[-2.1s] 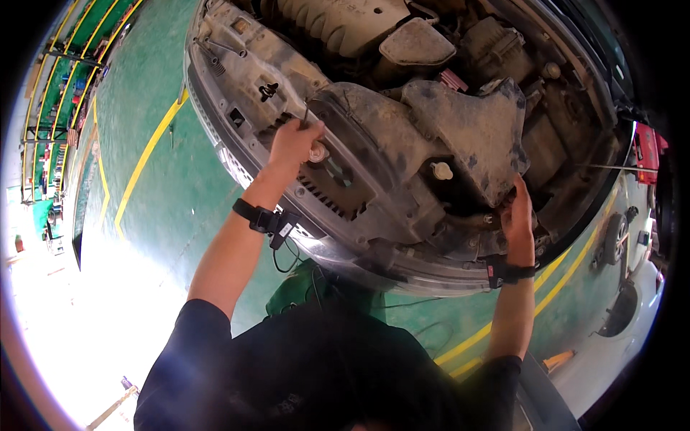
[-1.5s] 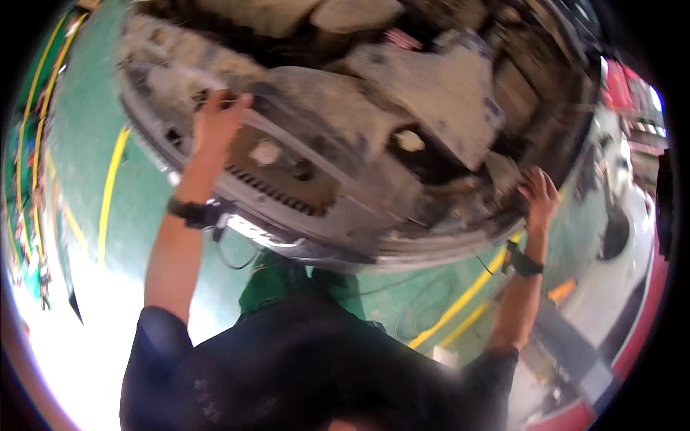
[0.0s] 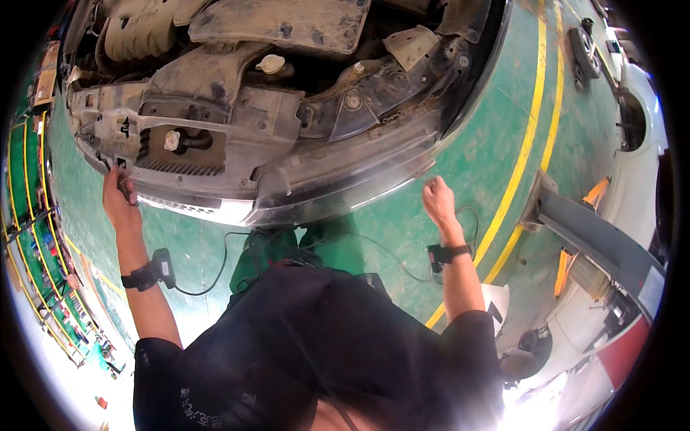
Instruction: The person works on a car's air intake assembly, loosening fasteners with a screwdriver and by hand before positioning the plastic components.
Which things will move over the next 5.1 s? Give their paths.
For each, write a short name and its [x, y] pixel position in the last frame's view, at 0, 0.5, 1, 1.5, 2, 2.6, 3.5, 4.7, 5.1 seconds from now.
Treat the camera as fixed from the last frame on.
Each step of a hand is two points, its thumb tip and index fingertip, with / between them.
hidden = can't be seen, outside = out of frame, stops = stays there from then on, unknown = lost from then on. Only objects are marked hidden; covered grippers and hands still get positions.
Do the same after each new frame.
dusty plastic air intake duct with resonator box: [253, 32] [253, 32] [253, 32] [251, 41] [237, 37] stops
small metal ring wrench: [114, 172] [97, 135] [148, 105] [156, 115] [142, 126] [145, 130] [136, 118] [112, 105] [139, 116]
left hand: [113, 167]/[119, 170] [103, 136]/[104, 138] [154, 111]/[152, 112] [157, 129]/[153, 120] [144, 134]/[142, 124] [147, 138]/[146, 129] [138, 126]/[137, 109] [133, 99]/[125, 96] [142, 119]/[139, 104]
right hand: [420, 186]/[423, 181] [456, 179]/[456, 174] [378, 24]/[388, 33] [386, 23]/[390, 37] [385, 17]/[389, 32] [389, 12]/[397, 27] [406, 6]/[410, 23] [402, 21]/[403, 36] [401, 6]/[407, 23]

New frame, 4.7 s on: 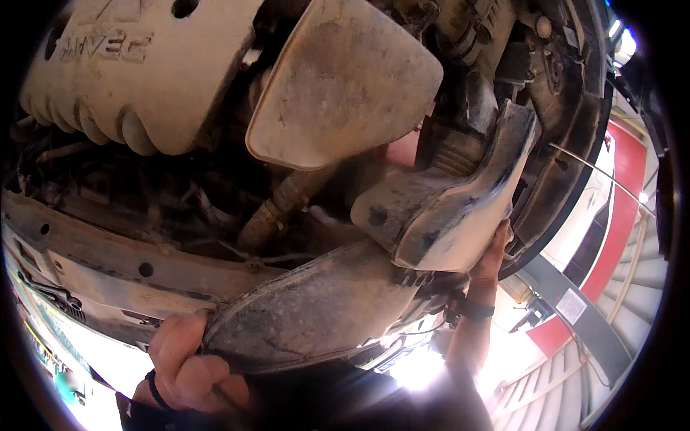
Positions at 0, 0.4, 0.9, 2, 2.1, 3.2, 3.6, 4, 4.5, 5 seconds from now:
dusty plastic air intake duct with resonator box: [415, 239] [408, 239] [406, 230] [404, 216] [405, 214] [414, 233] [414, 233] [422, 248] [424, 245] [422, 254]
small metal ring wrench: [224, 397] [244, 356] [238, 328] [171, 309] [175, 309] [246, 353] [255, 321] [226, 305] [210, 308] [223, 302]
left hand: [244, 360]/[215, 359] [230, 343]/[224, 336] [222, 327]/[213, 316] [197, 311]/[170, 288] [197, 311]/[169, 284] [235, 338]/[225, 333] [234, 328]/[239, 320] [244, 326]/[223, 306] [223, 316]/[208, 303] [235, 319]/[216, 301]
right hand: [506, 223]/[487, 206] [516, 217]/[498, 201] [519, 216]/[500, 202] [509, 218]/[495, 202] [510, 219]/[494, 203] [519, 201]/[496, 189] [517, 190]/[492, 183] [491, 267]/[497, 251] [366, 305]/[401, 281] [370, 301]/[403, 274]

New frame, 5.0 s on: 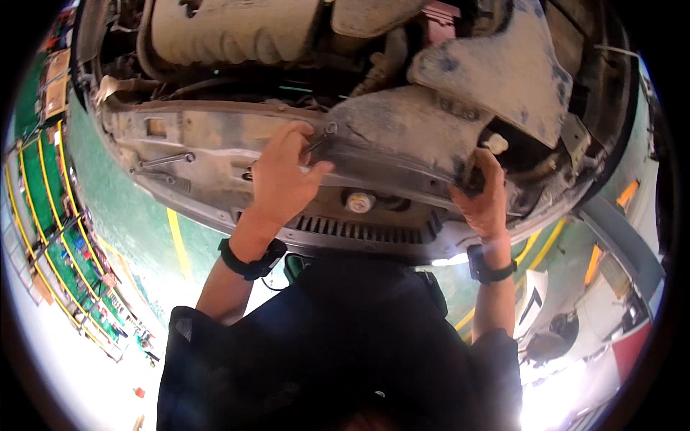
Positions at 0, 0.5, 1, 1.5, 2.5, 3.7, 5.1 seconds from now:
dusty plastic air intake duct with resonator box: [464, 86] [465, 89] [467, 91] [467, 106] [475, 85] [496, 90] [496, 90]
small metal ring wrench: [315, 143] [321, 142] [322, 151] [324, 171] [301, 179] [495, 242] hidden
left hand: [323, 165]/[310, 139] [325, 158]/[322, 122] [324, 164]/[315, 143] [319, 178]/[309, 163] [315, 185]/[301, 175] [502, 246]/[491, 247] [551, 197]/[547, 194]
right hand: [454, 189]/[477, 151] [453, 188]/[479, 153] [455, 196]/[479, 158] [455, 211]/[477, 173] [445, 173]/[472, 143] [568, 204]/[565, 190] [577, 196]/[574, 183]

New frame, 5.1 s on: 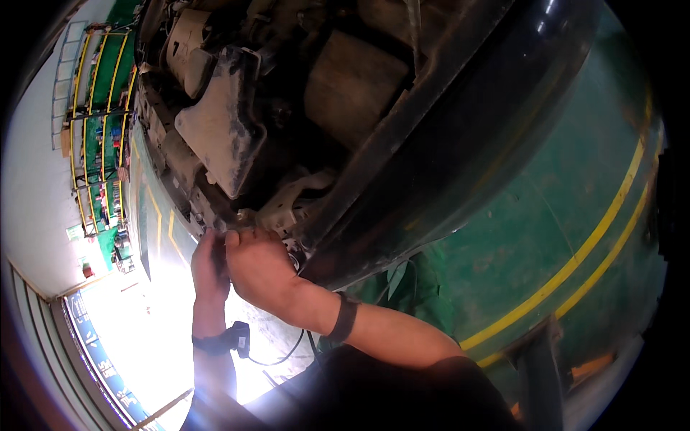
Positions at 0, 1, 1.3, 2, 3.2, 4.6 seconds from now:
dusty plastic air intake duct with resonator box: [210, 135] [210, 135] [210, 135] [227, 137] [209, 136] [221, 133]
small metal ring wrench: hidden [205, 249] [205, 214] hidden hidden hidden
left hand: [206, 229]/[223, 234] [199, 230]/[211, 231] [208, 206]/[219, 207] [242, 163]/[241, 172] [244, 156]/[242, 174] [241, 155]/[244, 174]
right hand: [243, 261]/[240, 244] [302, 66]/[299, 68] [289, 87]/[283, 88] [300, 81]/[300, 93] unknown

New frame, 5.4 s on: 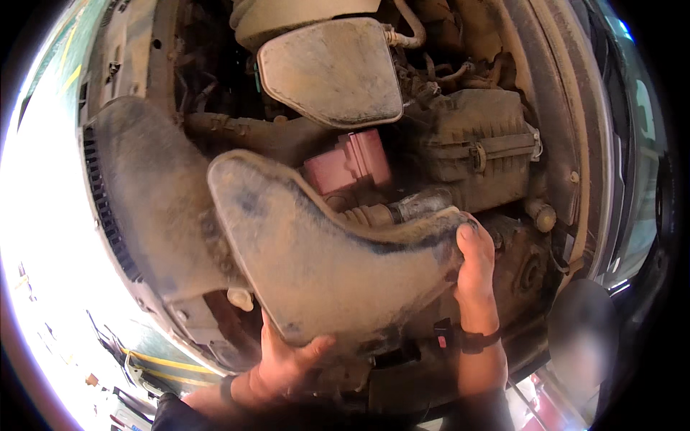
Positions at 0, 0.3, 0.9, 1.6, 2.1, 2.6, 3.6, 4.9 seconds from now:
dusty plastic air intake duct with resonator box: [275, 248] [278, 244] [281, 225] [279, 218] [254, 249] [252, 248] [257, 295] [164, 372]
left hand: [333, 340]/[296, 292] [341, 349]/[316, 310] [314, 342]/[286, 293] [314, 333]/[294, 291] [298, 350]/[277, 300] [296, 347]/[275, 300] [324, 301]/[298, 274] [203, 388]/[203, 375]
right hand: [467, 222]/[445, 215] [474, 226]/[448, 215] [473, 247]/[446, 239] [481, 259]/[457, 245] [476, 290]/[456, 275] [472, 284]/[451, 269] [464, 197]/[443, 192] outside

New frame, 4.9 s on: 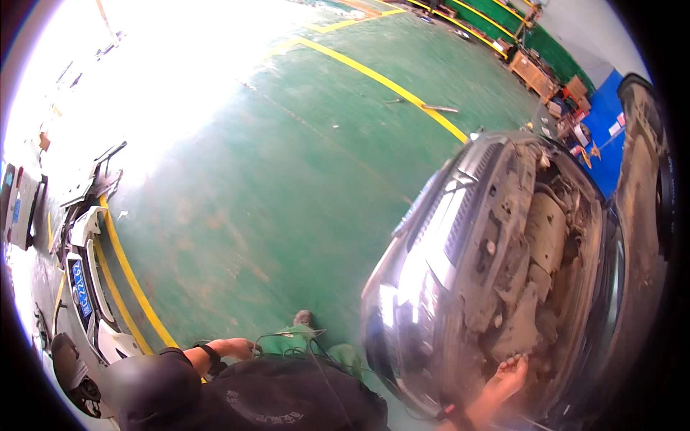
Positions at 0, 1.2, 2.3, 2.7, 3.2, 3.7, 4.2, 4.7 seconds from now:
screwdriver with green and yellow handle: [395, 101] [395, 101] [395, 101] [395, 101] [397, 111] [430, 58] [444, 24] [403, 18]
left hand: [255, 360]/[263, 351] [258, 154]/[261, 156] [302, 91]/[303, 95] [314, 66]/[313, 70] [334, 65]/[326, 65] [349, 44]/[346, 46] [435, 21]/[436, 25] [418, 31]/[417, 35]
right hand: [526, 358]/[524, 354] [402, 84]/[399, 85] [432, 73]/[430, 73] [418, 91]/[417, 93] [398, 111]/[400, 115] [432, 63]/[433, 63] [444, 22]/[451, 24] [395, 9]/[402, 7]

